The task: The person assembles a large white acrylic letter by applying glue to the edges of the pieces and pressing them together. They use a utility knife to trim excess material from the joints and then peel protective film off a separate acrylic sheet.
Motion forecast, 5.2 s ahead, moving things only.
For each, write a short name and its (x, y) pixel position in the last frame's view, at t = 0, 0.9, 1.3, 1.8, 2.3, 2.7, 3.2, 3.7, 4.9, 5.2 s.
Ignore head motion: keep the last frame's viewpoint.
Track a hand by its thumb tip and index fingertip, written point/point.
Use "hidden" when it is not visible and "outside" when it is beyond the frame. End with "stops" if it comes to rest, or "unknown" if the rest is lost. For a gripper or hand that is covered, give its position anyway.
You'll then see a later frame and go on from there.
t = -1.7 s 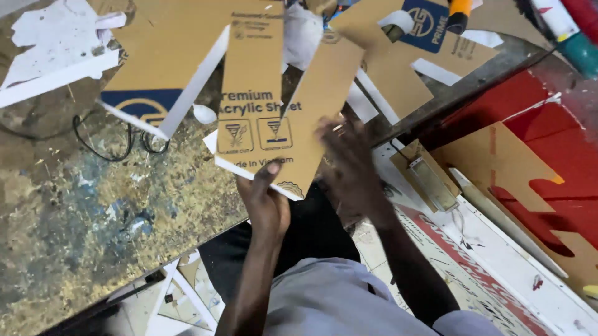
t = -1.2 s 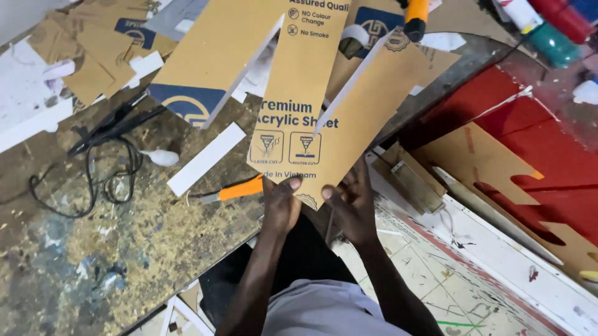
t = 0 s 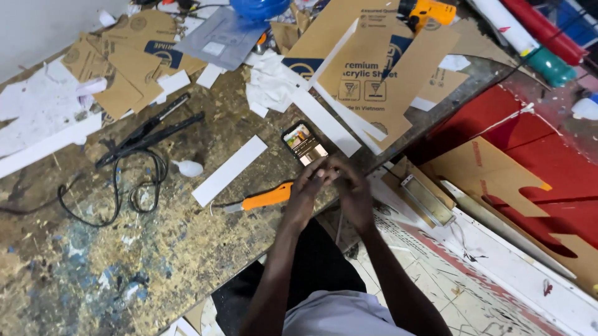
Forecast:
large white acrylic letter N: (369, 54) (370, 53) (379, 48) (354, 38) (392, 66) (392, 71) (378, 75) stops
rectangular acrylic piece: (101, 77) (101, 77) (101, 77) (101, 77) (101, 77) (101, 77) (101, 77) (101, 77) (73, 73) (53, 82)
left hand: (323, 171)/(327, 157) (363, 123)/(341, 122) (368, 107)/(345, 113) (356, 104)/(308, 111) (345, 122)/(358, 101) (333, 140)/(332, 116) (258, 189)/(281, 181) (207, 216)/(207, 214) (108, 110)/(99, 113) (75, 111)/(83, 112)
right hand: (335, 170)/(332, 155) (371, 149)/(388, 129) (414, 121)/(449, 108) (358, 136)/(381, 115) (370, 131)/(360, 121) (363, 134)/(357, 127) (266, 220)/(261, 177) (217, 234)/(217, 212) (113, 94)/(112, 89) (114, 86)/(124, 53)

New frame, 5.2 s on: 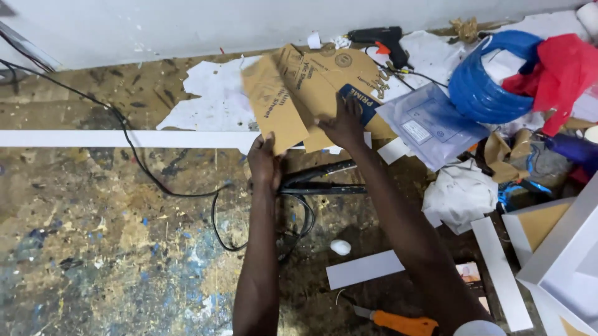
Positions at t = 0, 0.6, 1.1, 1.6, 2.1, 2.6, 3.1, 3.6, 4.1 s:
rectangular acrylic piece: (275, 103) (280, 141) (290, 150) (342, 193) (373, 278) outside outside outside outside
rectangular acrylic piece: (310, 96) (303, 112) (278, 153) (393, 174) (410, 199) stops
left hand: (272, 132)/(273, 132) (295, 164)/(290, 163) (313, 218)/(305, 206) (337, 249)/(334, 240) (357, 335)/(329, 300) outside/(293, 315) outside outside outside
right hand: (314, 123)/(337, 95) (329, 159)/(341, 135) (328, 242)/(354, 181) (421, 244)/(443, 217) (381, 335)/(381, 304) outside outside outside outside

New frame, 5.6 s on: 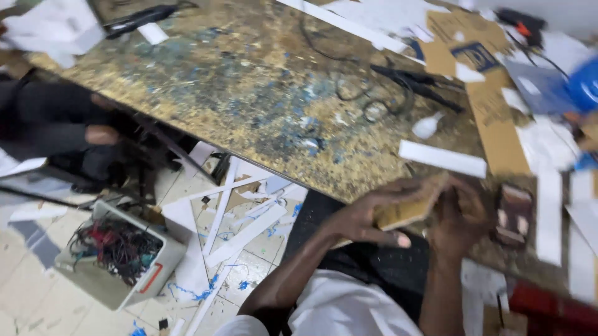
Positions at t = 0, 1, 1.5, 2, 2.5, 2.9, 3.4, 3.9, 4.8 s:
rectangular acrylic piece: (406, 207) (405, 223) (407, 208) (397, 200) (404, 204) (404, 187) (408, 182) (399, 176) (367, 152)
brown protective backing paper: hidden hidden hidden hidden hidden (407, 188) (402, 190) (401, 197) (412, 210)
left hand: (405, 242)/(423, 194) (410, 255)/(434, 193) (413, 236)/(428, 186) (403, 223)/(416, 173) (396, 220)/(424, 175) (389, 184)/(416, 158) (397, 167)/(421, 149) (384, 141)/(414, 141) (347, 111)/(379, 117)
right hand: (449, 186)/(452, 184) (459, 190)/(457, 188) (448, 183)/(447, 176) (435, 182)/(431, 179) (447, 172)/(442, 173) (448, 166)/(441, 170) (443, 192)/(439, 194) (435, 196)/(430, 199) (482, 227)/(485, 226)

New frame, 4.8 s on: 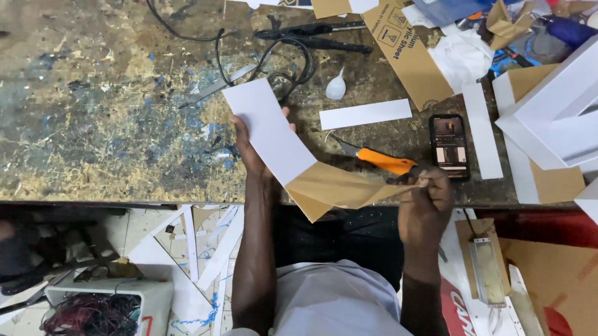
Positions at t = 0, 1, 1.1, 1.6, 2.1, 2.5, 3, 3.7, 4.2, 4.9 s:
rectangular acrylic piece: (278, 149) (302, 182) (316, 176) (302, 174) (273, 176) (270, 182) (270, 180) (278, 181) (263, 179) (207, 189)
brown protective backing paper: (350, 189) (394, 144) (354, 141) (344, 151) (366, 181) hidden hidden hidden hidden hidden
orange utility knife: (383, 161) (383, 161) (383, 161) (383, 161) (383, 161) (379, 156) (397, 137) (376, 152) (390, 151) (184, 122)
left hand: (232, 114)/(274, 103) (269, 152)/(303, 125) (293, 155)/(323, 129) (275, 147)/(299, 125) (231, 151)/(257, 125) (224, 158)/(255, 133) (228, 153)/(258, 131) (241, 152)/(262, 134) (220, 156)/(248, 133) (141, 187)/(171, 149)
right hand: (421, 180)/(423, 178) (424, 134)/(426, 122) (367, 136)/(362, 130) (349, 155)/(350, 145) (368, 182)/(373, 169) (352, 147)/(357, 131) (421, 135)/(423, 119) (393, 141)/(384, 134) (410, 134)/(395, 139) (251, 141)/(250, 135)

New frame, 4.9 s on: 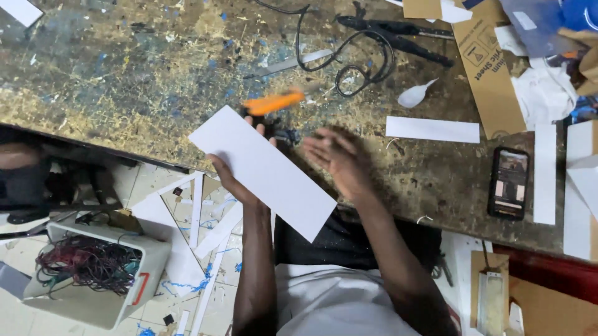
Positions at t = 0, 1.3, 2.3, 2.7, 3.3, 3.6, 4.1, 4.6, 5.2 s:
rectangular acrylic piece: (263, 173) (380, 154) (398, 165) stops
rectangular acrylic piece: (488, 73) (488, 73) (488, 73) (487, 79) (509, 84) (396, 146) (355, 150) (416, 186) (469, 195)
thin metal blade: (290, 63) (290, 63) (426, 130) (446, 161) (411, 139) (381, 66) (334, 78) (433, 143) (497, 193)
left hand: (206, 157)/(238, 123) (288, 86)/(286, 72) (417, 159)/(414, 156) (441, 183)/(443, 186) (416, 165)/(415, 166) (380, 121)/(397, 108) (322, 141)/(368, 105) (424, 209)/(435, 159) (474, 257)/(503, 178)
right hand: (325, 137)/(317, 128) (386, 185)/(379, 162) (421, 185)/(418, 170) (473, 127)/(519, 110) (542, 145)/(528, 147) (430, 196)/(422, 192) (402, 185)/(395, 173) (482, 155)/(482, 148) (525, 178)/(526, 177)

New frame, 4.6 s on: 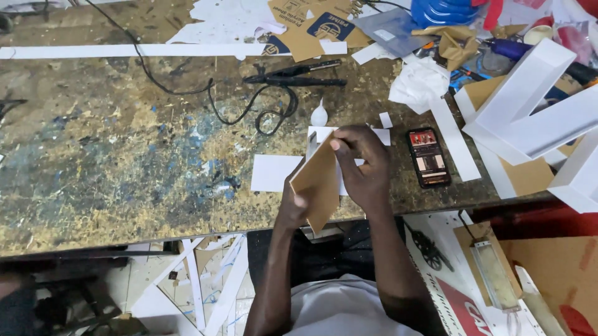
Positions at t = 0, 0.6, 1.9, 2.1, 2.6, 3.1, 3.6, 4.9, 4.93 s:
rectangular acrylic piece: (318, 182) (356, 173) (346, 176) (351, 179) (361, 185) (351, 178) (355, 181) (283, 173) (285, 173)
thin metal blade: (312, 145) (359, 164) (345, 167) (353, 169) (369, 173) (351, 172) (354, 174) (243, 121) (246, 119)
left hand: (316, 197)/(325, 156) (357, 220)/(360, 151) (335, 219)/(347, 153) (343, 227)/(352, 158) (358, 236)/(365, 164) (348, 226)/(355, 155) (340, 231)/(358, 159) (244, 160)/(271, 142) (244, 159)/(273, 141)
right hand: (334, 140)/(334, 135) (387, 144)/(386, 143) (373, 150)/(380, 144) (381, 155)/(382, 148) (395, 150)/(388, 154) (375, 148)/(374, 155) (383, 152)/(380, 157) (315, 188)/(314, 192) (312, 192)/(311, 187)

